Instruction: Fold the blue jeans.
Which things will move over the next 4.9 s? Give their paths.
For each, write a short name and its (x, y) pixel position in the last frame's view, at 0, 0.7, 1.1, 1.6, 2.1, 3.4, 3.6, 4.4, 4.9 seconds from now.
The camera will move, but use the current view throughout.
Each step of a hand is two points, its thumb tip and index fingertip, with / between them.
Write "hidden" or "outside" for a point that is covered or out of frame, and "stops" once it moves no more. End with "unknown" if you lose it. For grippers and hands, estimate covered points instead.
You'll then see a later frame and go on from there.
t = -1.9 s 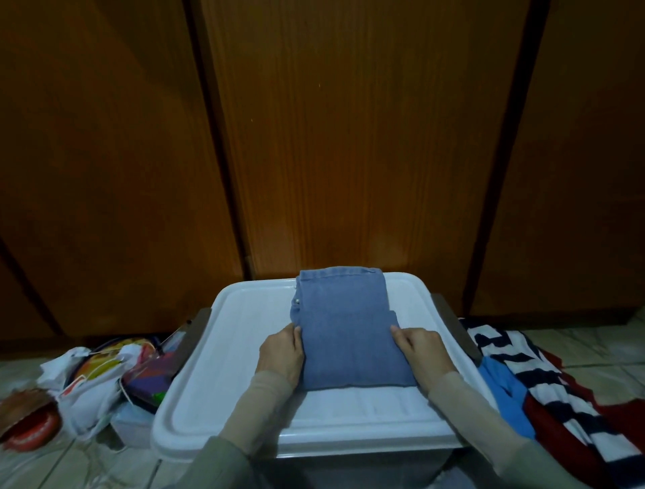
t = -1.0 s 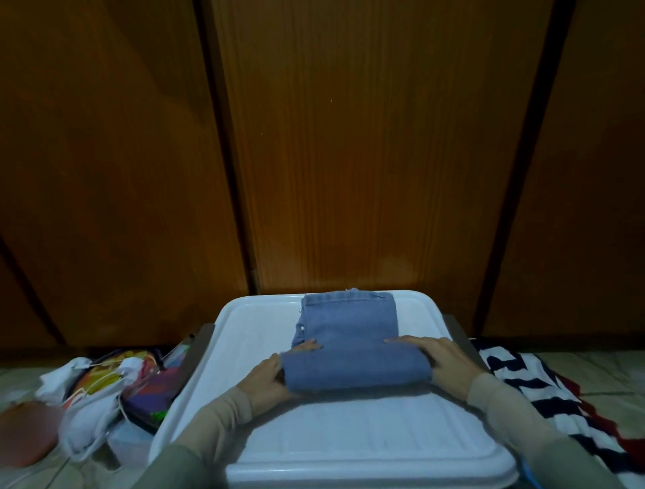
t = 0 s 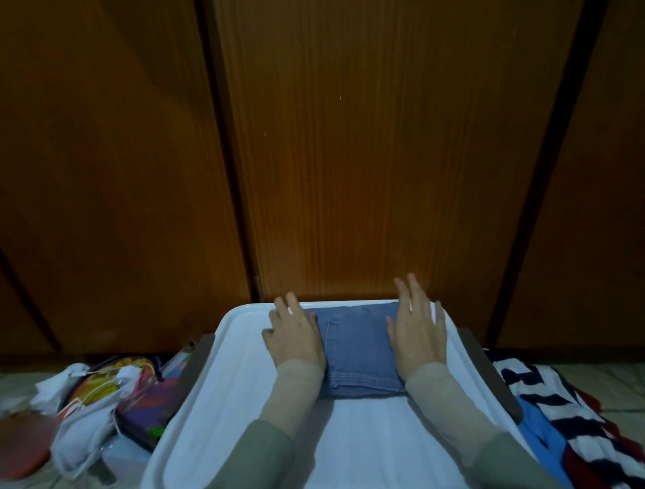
blue jeans: (358, 349) (355, 355) (358, 350) (363, 355) (421, 323) hidden hidden hidden hidden
left hand: (309, 306)/(288, 291) (349, 316)/(349, 301) (339, 316)/(303, 304) (351, 333)/(299, 313) (439, 390)/(381, 288) unknown
right hand: (386, 312)/(397, 278) (355, 318)/(356, 302) (365, 322)/(386, 298) (377, 339)/(402, 316) (429, 369)/(444, 290) unknown

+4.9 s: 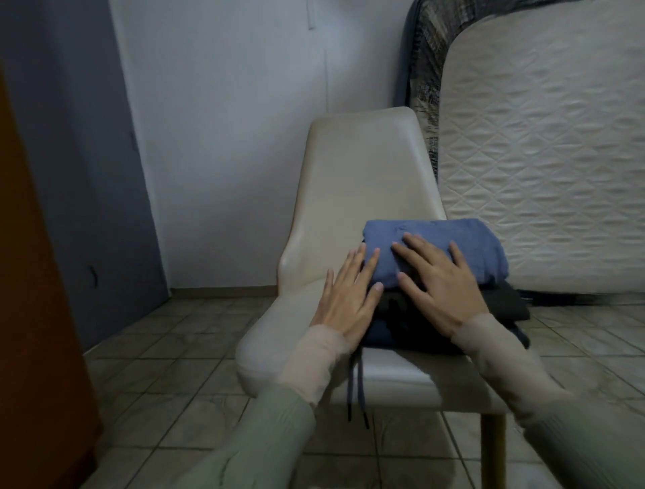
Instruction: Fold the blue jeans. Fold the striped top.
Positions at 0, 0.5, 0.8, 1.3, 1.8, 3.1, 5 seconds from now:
blue jeans: (438, 250) (376, 253) hidden hidden hidden hidden hidden
left hand: (380, 278)/(375, 245) (133, 411)/(134, 371) outside outside outside outside unknown
right hand: (400, 274)/(392, 239) (172, 383)/(164, 346) outside outside outside outside unknown

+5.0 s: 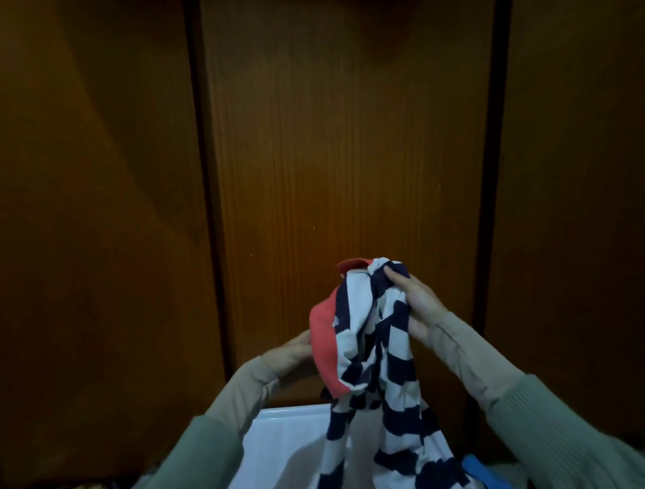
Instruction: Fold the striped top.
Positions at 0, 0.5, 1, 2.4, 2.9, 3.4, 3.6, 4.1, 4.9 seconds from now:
navy and white striped polo top with coral collar: hidden hidden (390, 329) (311, 344) (308, 317) (355, 385) (350, 461) outside outside

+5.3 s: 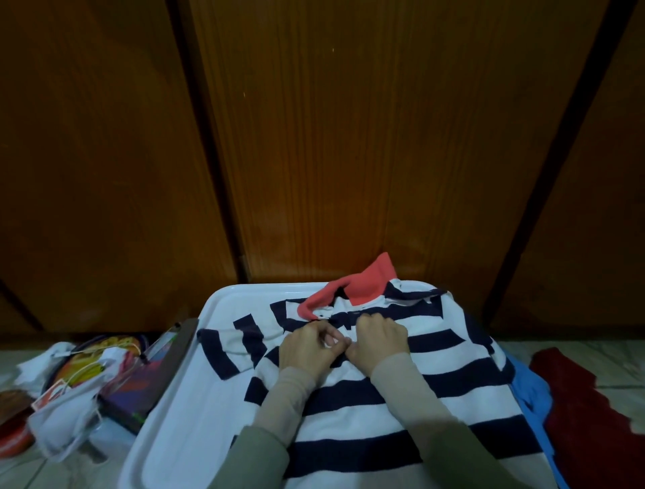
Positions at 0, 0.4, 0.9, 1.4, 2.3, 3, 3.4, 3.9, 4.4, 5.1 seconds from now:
left hand: (348, 335)/(342, 338) (345, 335)/(345, 339) (351, 331)/(350, 338) (344, 336)/(351, 335) (342, 339)/(350, 337) (346, 327)/(346, 330) (344, 326)/(345, 330) (339, 333)/(341, 325) (354, 336)/(343, 321) (340, 339)/(344, 317)
right hand: (348, 329)/(359, 315) (354, 319)/(361, 326) (356, 338)/(360, 322) (361, 332)/(354, 323) (350, 335)/(352, 334) (344, 330)/(350, 335) (355, 324)/(355, 330) (343, 328)/(350, 331) (356, 326)/(356, 322) (358, 333)/(353, 324)

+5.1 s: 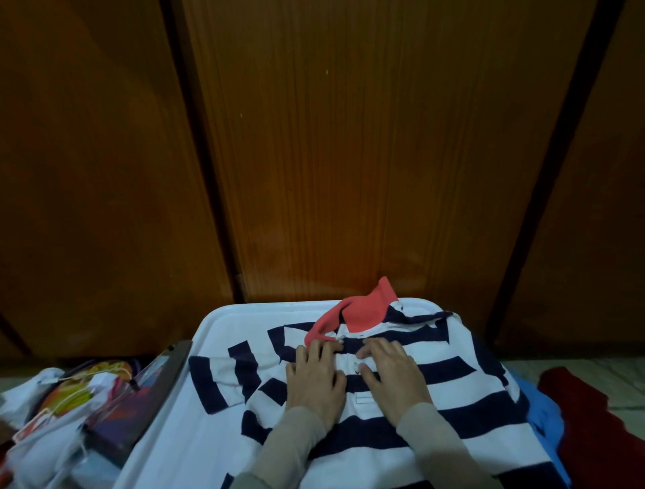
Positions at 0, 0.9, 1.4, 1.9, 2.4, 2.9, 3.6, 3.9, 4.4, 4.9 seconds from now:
left hand: (339, 359)/(342, 335) (337, 329)/(335, 333) (340, 327)/(338, 334) (346, 331)/(347, 338) (347, 331)/(346, 335) (356, 329)/(348, 335) (345, 330)/(343, 338) (342, 338)/(334, 337) (343, 343)/(325, 339) (347, 333)/(339, 333)
right hand: (358, 353)/(352, 343) (354, 332)/(346, 324) (351, 338)/(364, 327) (348, 336)/(362, 327) (359, 333)/(355, 327) (346, 336)/(355, 333) (344, 337)/(354, 334) (341, 339)/(352, 333) (346, 335)/(349, 331) (362, 333)/(352, 337)

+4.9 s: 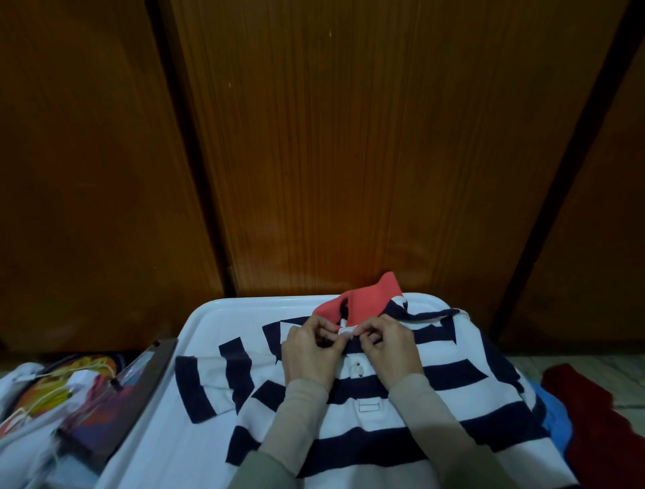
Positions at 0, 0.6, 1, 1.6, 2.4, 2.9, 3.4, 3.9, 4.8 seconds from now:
navy and white striped polo top with coral collar: (365, 415) (365, 415) (367, 420) (372, 423) (373, 424) (376, 426) (374, 421) (372, 420) (368, 407)
left hand: (347, 331)/(339, 332) (334, 322)/(333, 331) (367, 328)/(356, 349) (340, 331)/(337, 338) (332, 320)/(324, 327) (312, 306)/(312, 317) (303, 309)/(299, 302) (317, 340)/(337, 296) (318, 311)/(311, 296)
right hand: (363, 332)/(353, 335) (353, 321)/(363, 322) (370, 313)/(378, 296) (410, 319)/(408, 322) (419, 307)/(415, 313) unknown

